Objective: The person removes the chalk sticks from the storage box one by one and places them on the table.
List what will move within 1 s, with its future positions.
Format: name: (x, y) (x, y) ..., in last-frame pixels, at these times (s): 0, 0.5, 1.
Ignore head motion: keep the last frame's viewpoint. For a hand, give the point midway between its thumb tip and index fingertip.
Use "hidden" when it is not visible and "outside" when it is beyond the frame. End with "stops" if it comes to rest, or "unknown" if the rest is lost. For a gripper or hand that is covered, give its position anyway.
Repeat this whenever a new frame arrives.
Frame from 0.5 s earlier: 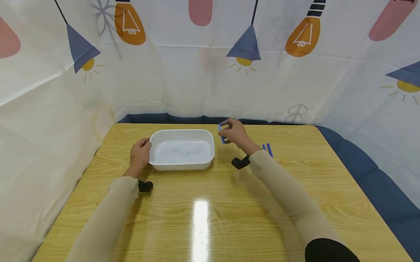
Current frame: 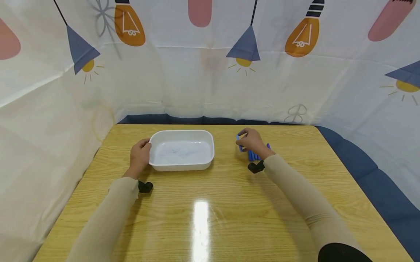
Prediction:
blue chalk stick: (239, 143) (246, 153) hidden
right hand: (238, 139) (245, 147) unknown

